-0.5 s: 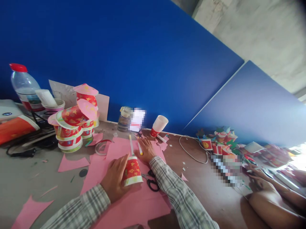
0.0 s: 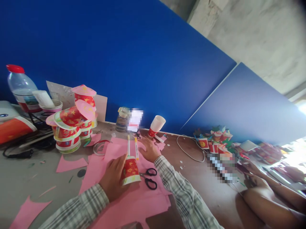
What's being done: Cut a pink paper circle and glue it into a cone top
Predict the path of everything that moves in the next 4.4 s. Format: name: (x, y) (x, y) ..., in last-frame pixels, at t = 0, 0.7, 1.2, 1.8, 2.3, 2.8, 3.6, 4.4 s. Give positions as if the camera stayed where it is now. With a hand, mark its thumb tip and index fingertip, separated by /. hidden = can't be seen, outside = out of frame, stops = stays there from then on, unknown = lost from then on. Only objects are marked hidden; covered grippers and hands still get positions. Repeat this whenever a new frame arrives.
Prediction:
white marker with green end: (129, 147) (133, 140) (151, 144) (155, 178) (157, 178) (155, 182) stops
right hand: (138, 149)/(136, 140) (127, 151)/(126, 150) (150, 145)/(142, 145) (153, 176)/(147, 174) (155, 179)/(148, 171) (149, 179)/(143, 179) stops

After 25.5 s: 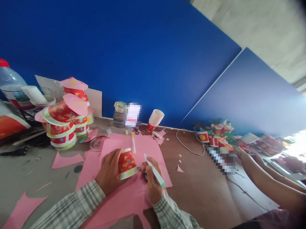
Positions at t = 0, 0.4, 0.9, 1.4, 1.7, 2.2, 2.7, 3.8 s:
red patterned paper cup: (127, 163) (125, 161) (127, 162) (128, 162) (127, 163) (125, 160) (123, 159) (120, 159)
white marker with green end: (155, 171) (145, 171) (145, 172) (144, 172) (144, 173) (146, 174) (147, 173) (132, 160)
left hand: (132, 176)/(122, 148) (130, 173)/(115, 146) (131, 175)/(118, 147) (130, 175)/(120, 148) (130, 174)/(119, 148) (129, 172)/(116, 146) (127, 169)/(116, 144) (123, 166)/(113, 145)
right hand: (149, 166)/(147, 159) (140, 171)/(141, 159) (138, 171)/(139, 160) (139, 171)/(138, 162) (139, 171)/(138, 161) (139, 173)/(139, 163) (140, 171)/(140, 162) (124, 167)/(131, 147)

